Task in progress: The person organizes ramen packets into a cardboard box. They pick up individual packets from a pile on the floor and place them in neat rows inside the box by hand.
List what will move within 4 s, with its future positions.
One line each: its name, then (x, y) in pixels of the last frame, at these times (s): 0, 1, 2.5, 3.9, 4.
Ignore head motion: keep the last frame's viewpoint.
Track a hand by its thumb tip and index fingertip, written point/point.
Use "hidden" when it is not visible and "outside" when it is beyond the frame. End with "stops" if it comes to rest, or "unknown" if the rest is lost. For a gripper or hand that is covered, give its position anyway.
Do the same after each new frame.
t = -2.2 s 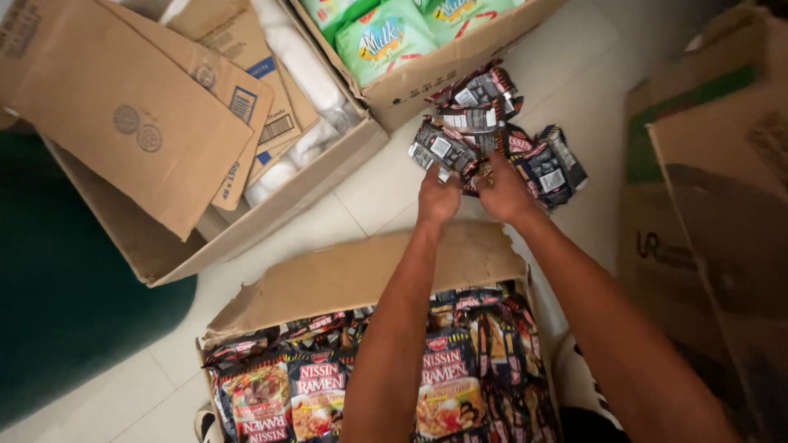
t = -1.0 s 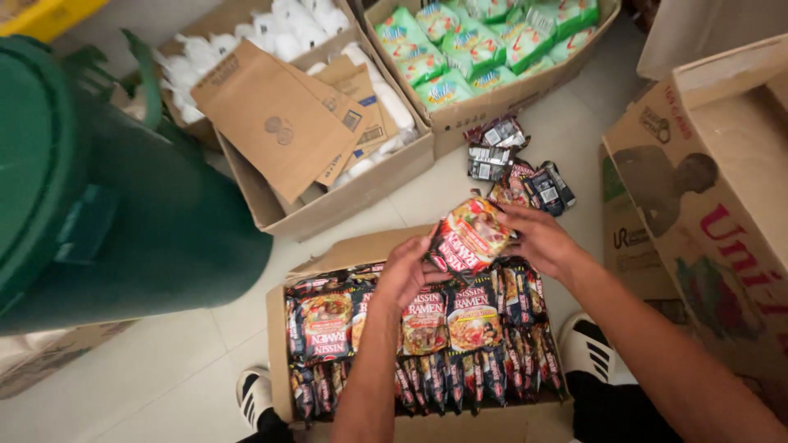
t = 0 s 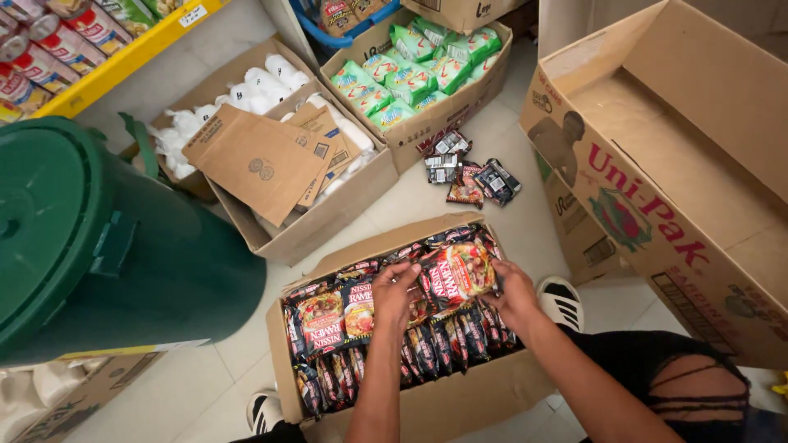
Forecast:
red and black Nissin ramen packet: (458, 274) (471, 293) (476, 284) (486, 283) (486, 283)
navy and yellow Nissin ramen packet: (496, 182) (496, 182) (496, 182) (507, 193) (503, 196)
left hand: (416, 268)/(411, 266) (443, 275)/(436, 269) (498, 307)/(490, 276) (486, 201)/(474, 184) (491, 207)/(484, 212)
right hand: (498, 264)/(492, 260) (492, 314)/(495, 313) (500, 322)/(509, 322) (518, 219)/(515, 222) (508, 224)/(503, 229)

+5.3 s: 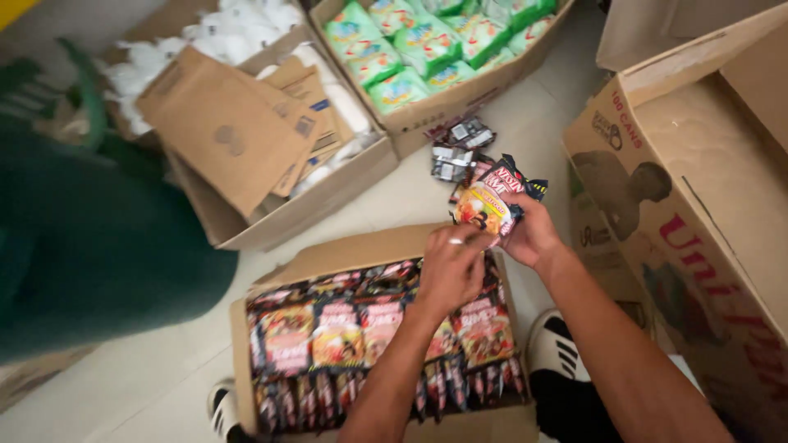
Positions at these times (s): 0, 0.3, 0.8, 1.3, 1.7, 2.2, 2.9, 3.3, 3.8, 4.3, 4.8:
navy and yellow Nissin ramen packet: (496, 201) (450, 275) (372, 353) (325, 363) (322, 377) (308, 395) (310, 389) (312, 382) (308, 404) stops
left hand: (479, 264)/(500, 240) (397, 278)/(387, 257) (331, 343)/(334, 326) (289, 368)/(297, 370) (290, 386)/(296, 383) (301, 391)/(272, 374) (311, 386)/(284, 369) (314, 381)/(288, 364) (283, 354)/(260, 344) (384, 266)/(369, 246) (466, 221)/(454, 206)
right hand: (506, 194)/(484, 188) (464, 260)/(442, 251) (405, 346)/(396, 312) (368, 347)/(371, 330) (362, 359)/(365, 344) (322, 421)/(311, 371) (324, 406)/(322, 365) (323, 402)/(322, 363) (345, 364)/(347, 337) (466, 247)/(478, 226) (500, 219)/(505, 213)

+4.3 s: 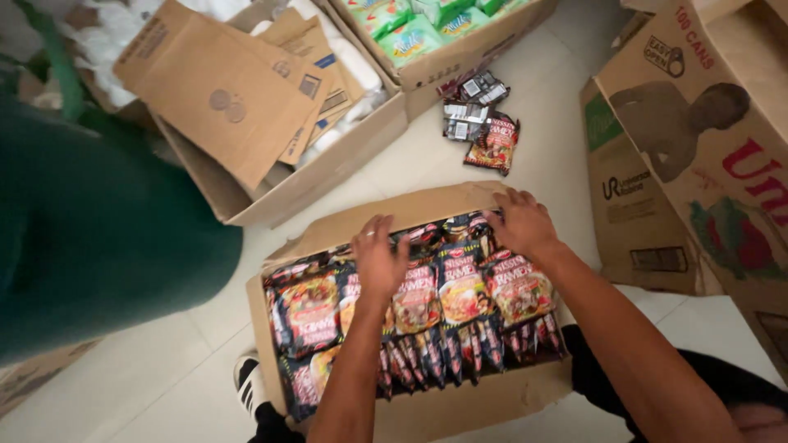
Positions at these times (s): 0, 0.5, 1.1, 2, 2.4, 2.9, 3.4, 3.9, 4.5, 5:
red and black Nissin ramen packet: (494, 143) (494, 143) (501, 172) (443, 245) (368, 322) (374, 364) (377, 377) (387, 365) (401, 364) (401, 390)
left hand: (405, 236)/(388, 215) (480, 191)/(467, 177) (479, 189)/(476, 190) (419, 235)/(417, 217) (318, 341)/(320, 324) (315, 376)/(317, 374) (320, 383)/(325, 376) (330, 368)/(333, 373) (355, 362)/(353, 361) (394, 418)/(386, 386)
right hand: (487, 215)/(497, 194) (515, 188)/(517, 183) (516, 187)/(510, 195) (475, 242)/(473, 236) (403, 307)/(400, 289) (422, 335)/(414, 326) (419, 349)/(408, 342) (429, 341)/(428, 338) (439, 352)/(436, 347) (434, 423)/(410, 382)

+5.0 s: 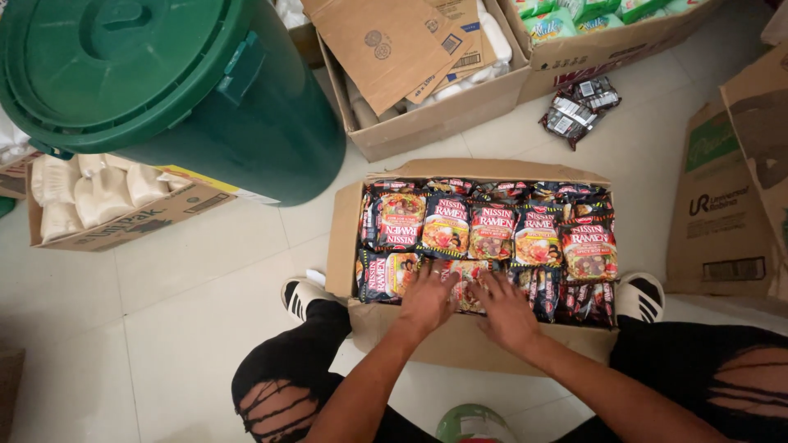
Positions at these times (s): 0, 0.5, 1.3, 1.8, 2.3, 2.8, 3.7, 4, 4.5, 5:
red and black Nissin ramen packet: (569, 119) (569, 119) (569, 119) (569, 119) (563, 131) (558, 139) (556, 124) (557, 152) (553, 205) (547, 261)
left hand: (453, 303)/(454, 273) (449, 299)/(457, 277) (466, 233)/(456, 219) (529, 143)/(521, 128) (549, 145)/(540, 133) (563, 129)/(553, 130) (526, 122)/(523, 109) (507, 141)/(507, 136) (499, 175)/(503, 178) (496, 226)/(499, 234)
right hand: (482, 325)/(471, 282) (491, 318)/(474, 286) (511, 237)/(517, 225) (596, 153)/(614, 140) (585, 152)/(602, 144) (561, 155)/(568, 148) (590, 133)/(582, 133) (597, 156)/(589, 151) (616, 194)/(598, 198) (606, 242)/(591, 240)

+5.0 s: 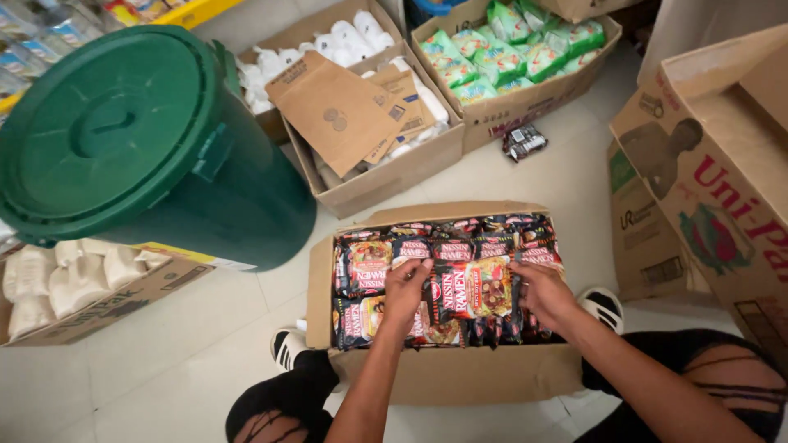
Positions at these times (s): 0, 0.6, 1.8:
red and black Nissin ramen packet: (473, 288) (490, 333) (493, 329)
left hand: (427, 265)/(431, 271) (450, 309)/(452, 314) (481, 353)/(490, 320)
right hand: (516, 265)/(507, 266) (522, 315)/(518, 320) (509, 372)/(497, 324)

